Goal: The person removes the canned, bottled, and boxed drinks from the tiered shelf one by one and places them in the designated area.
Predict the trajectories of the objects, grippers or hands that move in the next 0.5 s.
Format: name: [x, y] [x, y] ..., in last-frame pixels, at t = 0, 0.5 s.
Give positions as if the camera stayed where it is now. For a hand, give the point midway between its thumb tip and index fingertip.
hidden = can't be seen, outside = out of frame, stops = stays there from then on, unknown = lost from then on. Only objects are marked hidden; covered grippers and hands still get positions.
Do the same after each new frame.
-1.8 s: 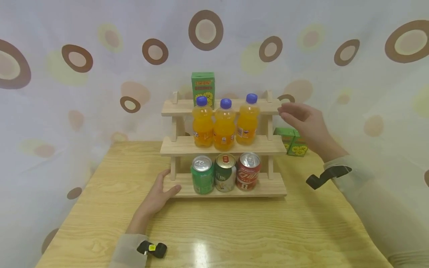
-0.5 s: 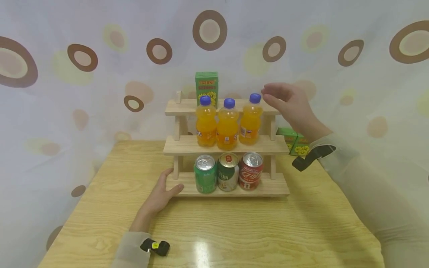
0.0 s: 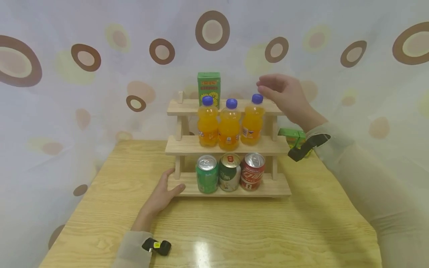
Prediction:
right hand: [261, 86] [250, 78]

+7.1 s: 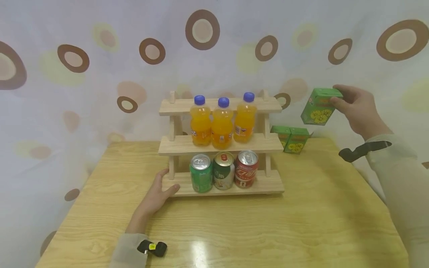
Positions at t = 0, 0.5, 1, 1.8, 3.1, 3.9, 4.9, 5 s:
green drink carton: [320, 106] [326, 118] [326, 126] [319, 132] [311, 138] stops
right hand: [332, 95] [339, 106] [339, 116] [333, 125] [323, 131] [323, 132] [321, 133] [318, 133]

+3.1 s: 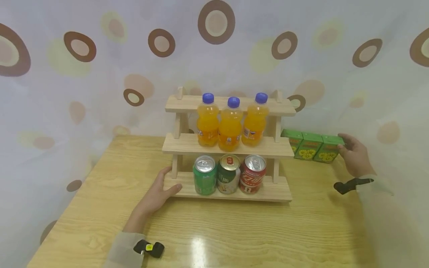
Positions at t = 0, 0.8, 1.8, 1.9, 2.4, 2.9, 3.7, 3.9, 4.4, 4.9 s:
green drink carton: [329, 149] [328, 151] [340, 162] stops
right hand: [338, 138] [338, 139] [337, 140] [333, 141] [319, 141] [306, 139] [289, 137] [284, 137] [275, 132] [268, 128]

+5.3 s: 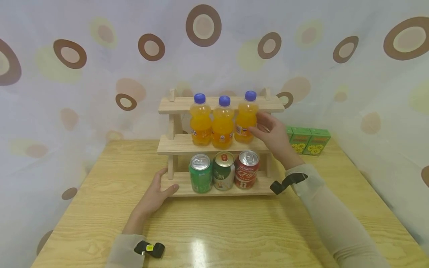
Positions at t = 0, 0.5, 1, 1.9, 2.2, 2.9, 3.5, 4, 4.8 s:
orange soda bottle with blue cap: [247, 119] [247, 119] [248, 120] [277, 121] [287, 121] [305, 124] [307, 131] [302, 138] [292, 144]
right hand: [254, 120] [248, 120] [250, 120] [277, 122] [287, 122] [303, 125] [306, 133] [300, 140] [293, 146]

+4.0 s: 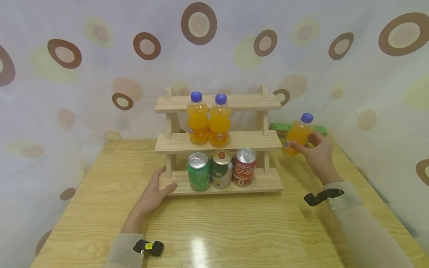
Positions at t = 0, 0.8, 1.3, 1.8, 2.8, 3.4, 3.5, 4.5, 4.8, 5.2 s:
orange soda bottle with blue cap: [298, 136] [289, 141] [283, 143] stops
right hand: [297, 137] [290, 143] [284, 144] [283, 144] [282, 145] [286, 143] [288, 143] [295, 147] [289, 146] [280, 142]

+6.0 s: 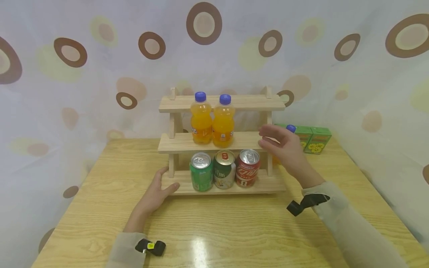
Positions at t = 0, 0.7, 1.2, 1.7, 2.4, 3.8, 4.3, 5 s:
orange soda bottle with blue cap: [224, 122] [224, 122] [224, 122] [224, 122] [224, 121] [240, 122] [255, 122] [273, 123]
right hand: [264, 135] [252, 131] [245, 125] [240, 118] [231, 111] [242, 111] [257, 111] [274, 113]

